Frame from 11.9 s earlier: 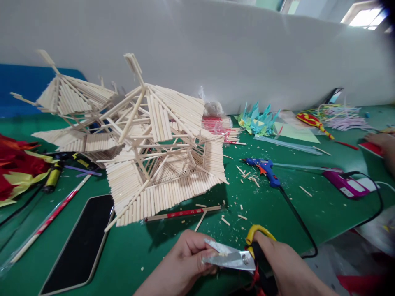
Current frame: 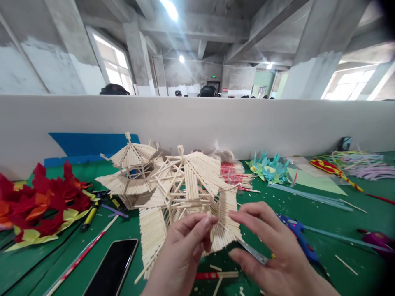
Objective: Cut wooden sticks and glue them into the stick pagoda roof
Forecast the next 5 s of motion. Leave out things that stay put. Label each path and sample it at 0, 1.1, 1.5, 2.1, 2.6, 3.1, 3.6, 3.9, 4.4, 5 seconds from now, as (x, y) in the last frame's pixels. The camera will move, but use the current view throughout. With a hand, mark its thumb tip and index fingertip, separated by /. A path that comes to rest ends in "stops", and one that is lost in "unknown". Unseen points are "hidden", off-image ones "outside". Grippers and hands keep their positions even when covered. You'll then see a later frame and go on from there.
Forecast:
short wooden stick piece: (209, 216) (197, 201) (196, 195) (198, 194) (197, 194) (197, 193) (195, 193) (196, 192) (197, 193) hidden
left hand: (213, 218)/(214, 220) (195, 210)/(199, 209) (195, 206)/(199, 206) (195, 205)/(198, 206) stops
right hand: (237, 248)/(230, 218) (201, 198)/(198, 180) (199, 200)/(196, 181) (209, 199)/(202, 187) (207, 193)/(196, 183) (206, 194)/(196, 182) (207, 194)/(195, 187) (207, 195)/(196, 187) (208, 195)/(202, 180) (268, 215)/(278, 211)

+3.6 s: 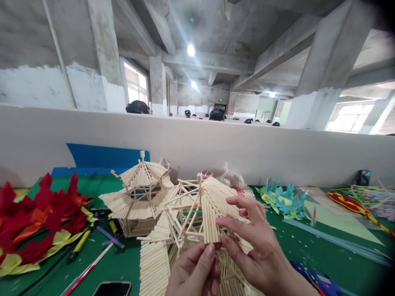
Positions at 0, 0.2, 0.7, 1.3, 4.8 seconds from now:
long wooden stick: outside outside outside outside (242, 280)
right hand: (230, 235)/(218, 225) (230, 236)/(219, 226) (232, 238)/(228, 218) (313, 278)/(327, 276) (235, 247)/(233, 216)

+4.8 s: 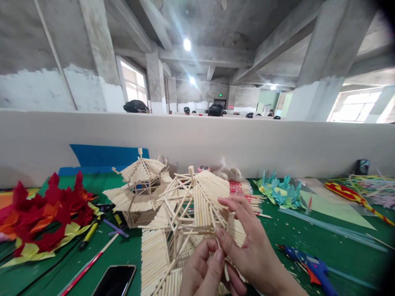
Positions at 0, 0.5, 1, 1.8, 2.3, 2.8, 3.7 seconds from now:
right hand: (221, 229)/(219, 203) (220, 220)/(215, 201) (218, 218)/(214, 195) (218, 219)/(212, 195) (218, 219)/(213, 194) (219, 219)/(212, 195) (229, 213)/(223, 197)

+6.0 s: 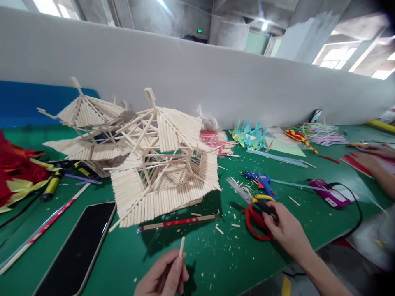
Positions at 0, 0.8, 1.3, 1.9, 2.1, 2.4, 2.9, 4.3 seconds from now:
red and yellow handled scissors: (253, 206) (280, 187) (299, 197) (239, 253) (235, 256) (234, 255) (234, 257) (235, 254)
long wooden stick: hidden hidden (198, 248) (202, 241) (205, 243) (206, 243) (209, 246) (211, 239)
right hand: (267, 214)/(266, 208) (275, 195)/(277, 191) (284, 216)/(288, 194) (248, 271)/(238, 244) (247, 278)/(236, 241) (245, 278)/(234, 243) (243, 277)/(233, 248) (242, 271)/(235, 251)

